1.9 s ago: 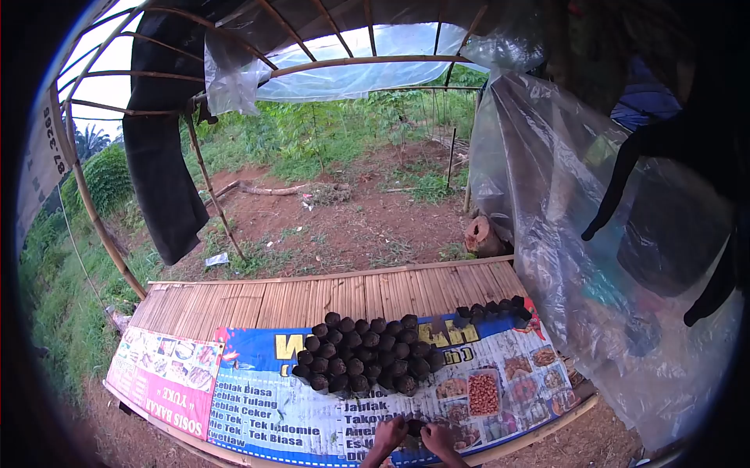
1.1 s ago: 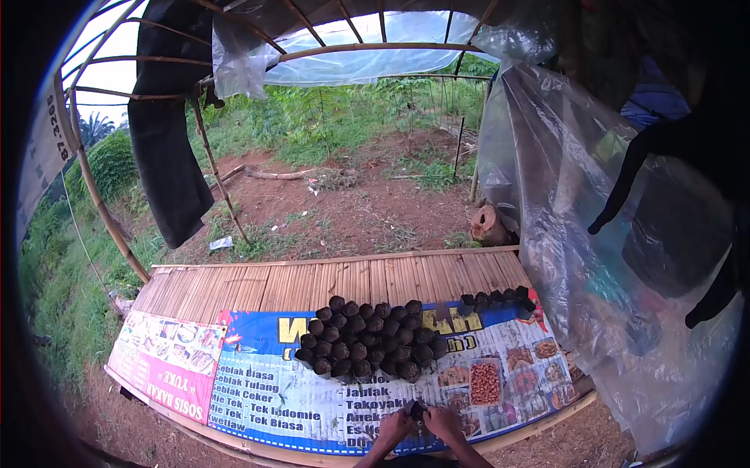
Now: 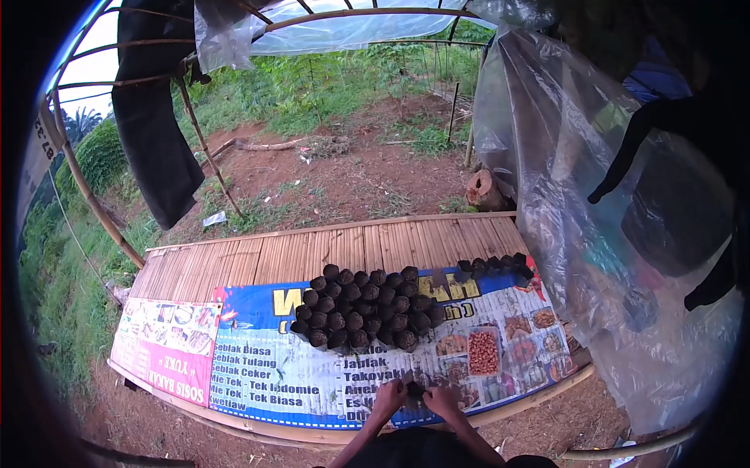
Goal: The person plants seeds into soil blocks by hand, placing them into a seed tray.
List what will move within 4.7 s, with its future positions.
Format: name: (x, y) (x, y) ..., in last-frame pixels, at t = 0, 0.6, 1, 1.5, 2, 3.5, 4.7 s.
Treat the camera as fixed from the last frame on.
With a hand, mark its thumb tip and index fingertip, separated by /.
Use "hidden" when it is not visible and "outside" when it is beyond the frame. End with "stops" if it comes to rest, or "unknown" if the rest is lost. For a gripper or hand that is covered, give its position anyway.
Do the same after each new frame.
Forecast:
right hand: (424, 392)/(429, 394) (422, 393)/(428, 397) (422, 393)/(428, 398) (423, 388)/(429, 386) (425, 383)/(430, 383) (417, 383)/(416, 380) (417, 379)/(427, 369)

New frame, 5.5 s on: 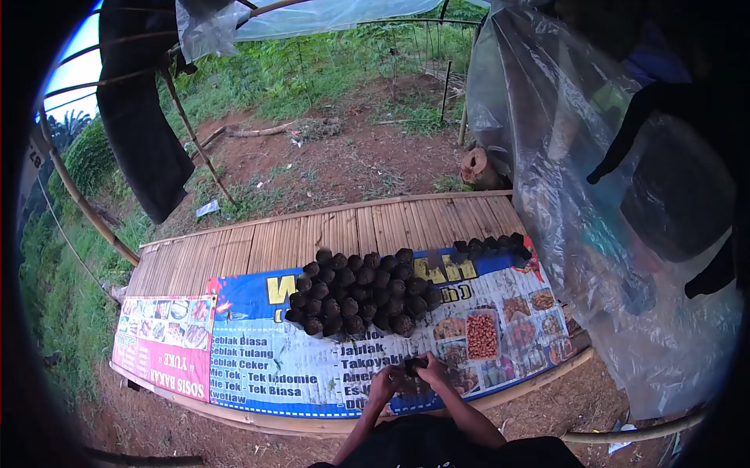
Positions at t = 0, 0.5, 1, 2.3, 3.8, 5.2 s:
right hand: (415, 366)/(420, 357) (412, 368)/(425, 360) (417, 366)/(428, 357) (427, 362)/(432, 359) (424, 371)/(427, 369) (423, 373)/(428, 373)

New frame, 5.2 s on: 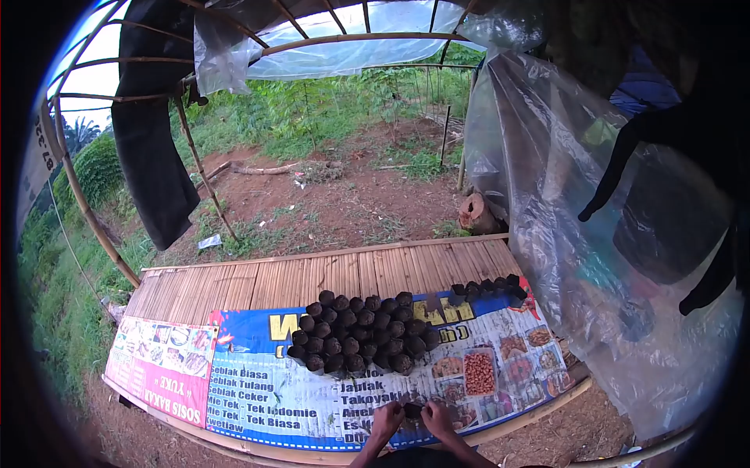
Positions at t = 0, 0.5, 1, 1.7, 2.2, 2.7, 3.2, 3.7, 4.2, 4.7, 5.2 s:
small black soil-filled polybag: (412, 411) (411, 413) (410, 414) (406, 410) (408, 409) (411, 404) (416, 404) (412, 400) (415, 404) (409, 409) (455, 388)
left hand: (403, 411)/(399, 409) (404, 413)/(400, 412) (402, 415)/(398, 413) (398, 409)/(394, 408) (399, 409)/(396, 408) (402, 400)/(401, 400) (409, 400)/(400, 397) (404, 404)/(399, 405) (406, 405)/(401, 406) (399, 410)/(395, 410) (453, 401)/(446, 383)
right hand: (422, 409)/(426, 409) (420, 412)/(424, 413) (420, 413)/(424, 412) (415, 409)/(420, 408) (417, 410)/(422, 410) (421, 406)/(425, 407) (423, 404)/(432, 406) (422, 398)/(426, 397) (424, 404)/(429, 404) (421, 408)/(425, 407) (467, 383)/(467, 384)

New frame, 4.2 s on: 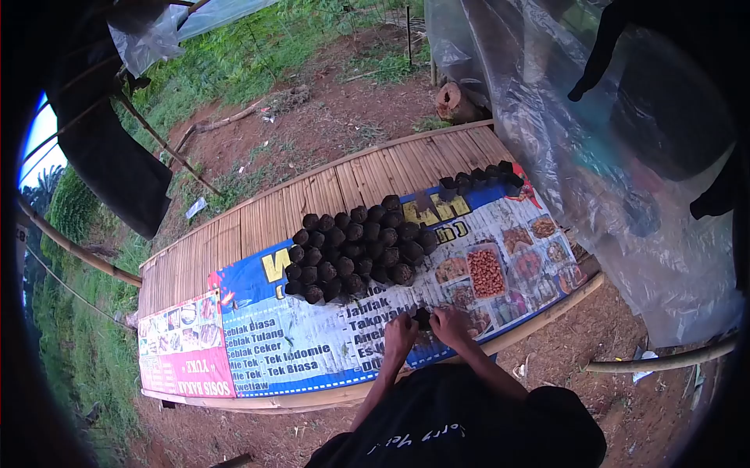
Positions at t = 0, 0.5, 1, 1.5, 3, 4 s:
small black soil-filled polybag: (423, 318) (419, 324) (462, 294) (503, 222) (500, 188) (500, 188)
left hand: (413, 321)/(409, 323) (408, 327)/(404, 327) (462, 309)/(451, 289) (504, 236)/(495, 221) (501, 211)/(494, 194) (457, 314)/(448, 306)
right hand: (433, 316)/(437, 316) (431, 321)/(435, 318) (474, 287)/(474, 288) (514, 213)/(513, 218) (507, 216)/(505, 208) (499, 296)/(490, 289)

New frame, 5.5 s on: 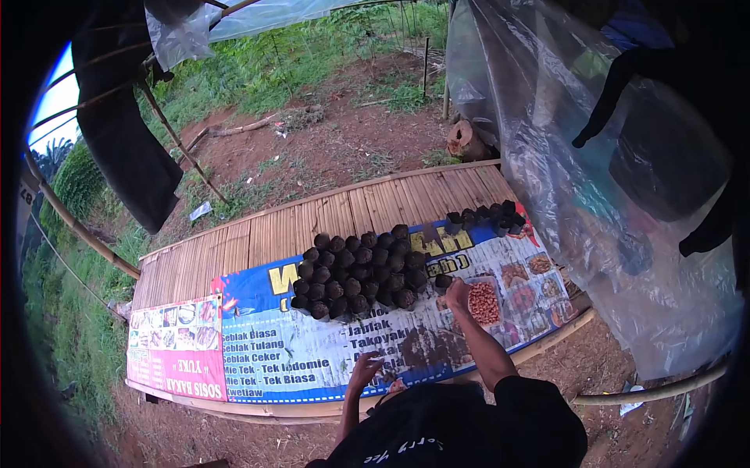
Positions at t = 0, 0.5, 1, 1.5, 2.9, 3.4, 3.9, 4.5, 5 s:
small black soil-filled polybag: (443, 283) (424, 345) (425, 345) (430, 341) (431, 341) (430, 340) stops
reddish peanut seed: hidden hidden hidden hidden hidden (456, 308) (428, 333) hidden hidden
left hand: (383, 361)/(378, 354) (419, 348)/(410, 343) (417, 345)/(413, 344) (420, 343)/(415, 345) (418, 350)/(414, 349) (425, 342)/(413, 336) (425, 344)/(414, 335) (427, 350)/(416, 335) (427, 352)/(414, 337)
right hand: (452, 279)/(452, 284) (436, 337)/(438, 340) (434, 345)/(438, 344) (438, 339)/(441, 340) (485, 292)/(486, 289) (458, 309)/(458, 307) (432, 337)/(430, 332) stops

